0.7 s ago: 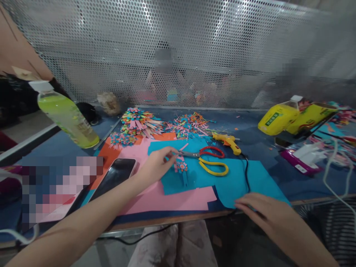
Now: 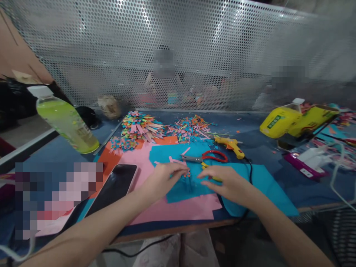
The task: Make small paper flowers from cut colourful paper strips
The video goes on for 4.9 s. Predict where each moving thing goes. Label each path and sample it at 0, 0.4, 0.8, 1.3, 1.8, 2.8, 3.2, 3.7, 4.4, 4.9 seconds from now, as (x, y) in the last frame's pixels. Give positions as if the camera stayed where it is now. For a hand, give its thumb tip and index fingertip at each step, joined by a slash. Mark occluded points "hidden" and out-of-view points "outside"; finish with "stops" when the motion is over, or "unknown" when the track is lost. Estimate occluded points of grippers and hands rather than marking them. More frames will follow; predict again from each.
left hand: (185, 170)/(191, 171) (186, 172)/(193, 173) (191, 177)/(193, 164) (177, 160)/(182, 153) (174, 150)/(179, 150) (184, 159)/(187, 163) (181, 156)/(194, 159) (180, 156)/(184, 153) (183, 158)/(187, 161) (185, 166)/(186, 157)
right hand: (204, 183)/(197, 179) (198, 189)/(191, 189) (193, 173)/(192, 171) (190, 166)/(181, 157) (202, 154)/(198, 152) (187, 165)/(182, 163) (196, 157)/(192, 158) (195, 156)/(193, 153) (189, 170)/(188, 165) (192, 163)/(188, 157)

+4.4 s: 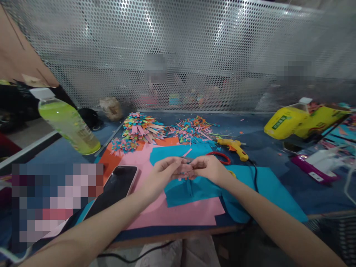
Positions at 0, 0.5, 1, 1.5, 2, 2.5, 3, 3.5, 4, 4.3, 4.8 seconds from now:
left hand: (183, 161)/(188, 163) (185, 169)/(187, 159) (186, 174)/(193, 165) (181, 164)/(180, 152) (167, 151)/(163, 147) (187, 168)/(190, 155) (180, 158)/(182, 148) (182, 161)/(187, 151) (180, 161)/(187, 157) (179, 161)/(184, 159) (179, 169)/(184, 165)
right hand: (189, 173)/(188, 168) (193, 165)/(189, 159) (191, 170)/(185, 155) (194, 168)/(187, 155) (201, 149)/(193, 153) (190, 173)/(183, 165) (199, 158)/(193, 156) (190, 166)/(183, 160) (198, 169)/(198, 172) (250, 171)/(260, 183) (304, 219)/(280, 183)

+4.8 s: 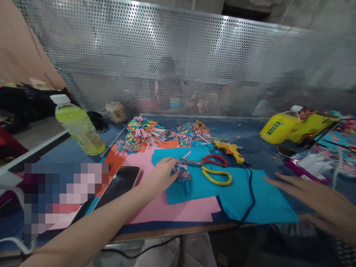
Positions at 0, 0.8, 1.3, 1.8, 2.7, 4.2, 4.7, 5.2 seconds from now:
small multicoloured paper flower: (185, 175) (184, 174) (184, 174) (184, 175) (180, 160) (188, 166) (188, 167) (188, 168)
pink paper strip: hidden hidden hidden hidden (169, 157) (175, 158) stops
left hand: (179, 169)/(183, 165) (185, 178)/(187, 165) (183, 175)/(186, 163) (181, 174)/(187, 164) (179, 158)/(174, 151) (178, 159)/(176, 156) (177, 159)/(173, 154) (178, 158)/(177, 156)
right hand: (290, 215)/(270, 183) (228, 171)/(238, 176) unknown

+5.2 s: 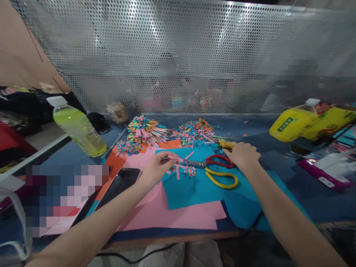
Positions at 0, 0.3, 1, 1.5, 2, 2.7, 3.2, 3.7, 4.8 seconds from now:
pink paper strip: (177, 159) (179, 159) (177, 156) (177, 156) (177, 156) (180, 157) (181, 159) (181, 161) (183, 167)
yellow hot glue gun: (231, 146) (231, 146) (209, 136) (208, 138) (207, 138) (213, 135) (230, 149) stops
left hand: (178, 160)/(178, 158) (178, 159)/(178, 157) (175, 156)/(174, 156) (176, 156)/(174, 156) (177, 156)/(174, 156) (177, 157)/(176, 158) (180, 159)/(177, 159) (180, 161)/(177, 160) (185, 166)/(183, 166)
right hand: (224, 148)/(242, 146) (227, 148)/(240, 147) (211, 147)/(217, 137) (211, 150)/(215, 142) (211, 150)/(213, 143) (215, 144)/(221, 138) (196, 163)/(199, 157) (191, 178)/(189, 167) (195, 172)/(194, 160)

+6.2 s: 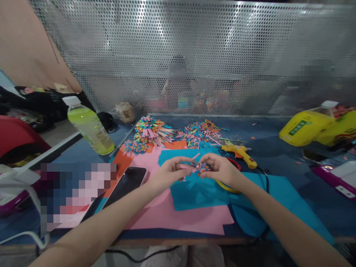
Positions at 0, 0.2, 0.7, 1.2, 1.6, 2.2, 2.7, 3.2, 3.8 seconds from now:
small multicoloured paper flower: (202, 168) (204, 167) (199, 170) (190, 164) (188, 162) (184, 158) stops
pink paper strip: (193, 169) (193, 169) (197, 188) (191, 178) (196, 172) (193, 168) stops
yellow hot glue gun: (240, 152) (240, 152) (240, 152) (241, 148) (241, 146) (214, 142) stops
left hand: (195, 171)/(196, 161) (189, 168)/(192, 155) (197, 174)/(195, 163) (189, 162)/(186, 162) (186, 162)/(183, 161) (183, 157)/(180, 159) stops
right hand: (202, 176)/(201, 164) (202, 173)/(202, 166) (205, 175)/(202, 178) unknown

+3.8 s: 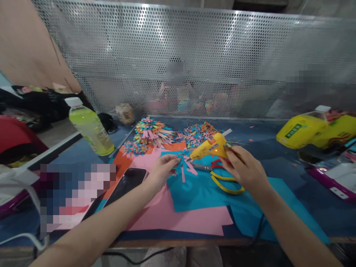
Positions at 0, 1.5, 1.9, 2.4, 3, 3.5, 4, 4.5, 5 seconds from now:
small multicoloured paper flower: (185, 158) (201, 176) (206, 169) (203, 172) (204, 175) (206, 175) (205, 177) (206, 176) (202, 177)
pink paper strip: (191, 168) (202, 192) hidden hidden hidden hidden hidden hidden hidden
yellow hot glue gun: (213, 146) (245, 155) stops
left hand: (182, 158)/(179, 159) (197, 175)/(196, 173) (183, 160)/(183, 159) (192, 175)/(202, 165) (195, 181)/(206, 175) (196, 182)/(207, 176) (195, 182)/(207, 177) (196, 172)/(193, 166) (198, 179)/(195, 166)
right hand: (224, 159)/(223, 149) (207, 177)/(198, 171) (207, 172)/(210, 173) (207, 177)/(205, 175) (211, 182)/(206, 176) (211, 181)/(206, 174) (211, 180)/(205, 175) (215, 184)/(207, 176) (211, 189)/(202, 179)

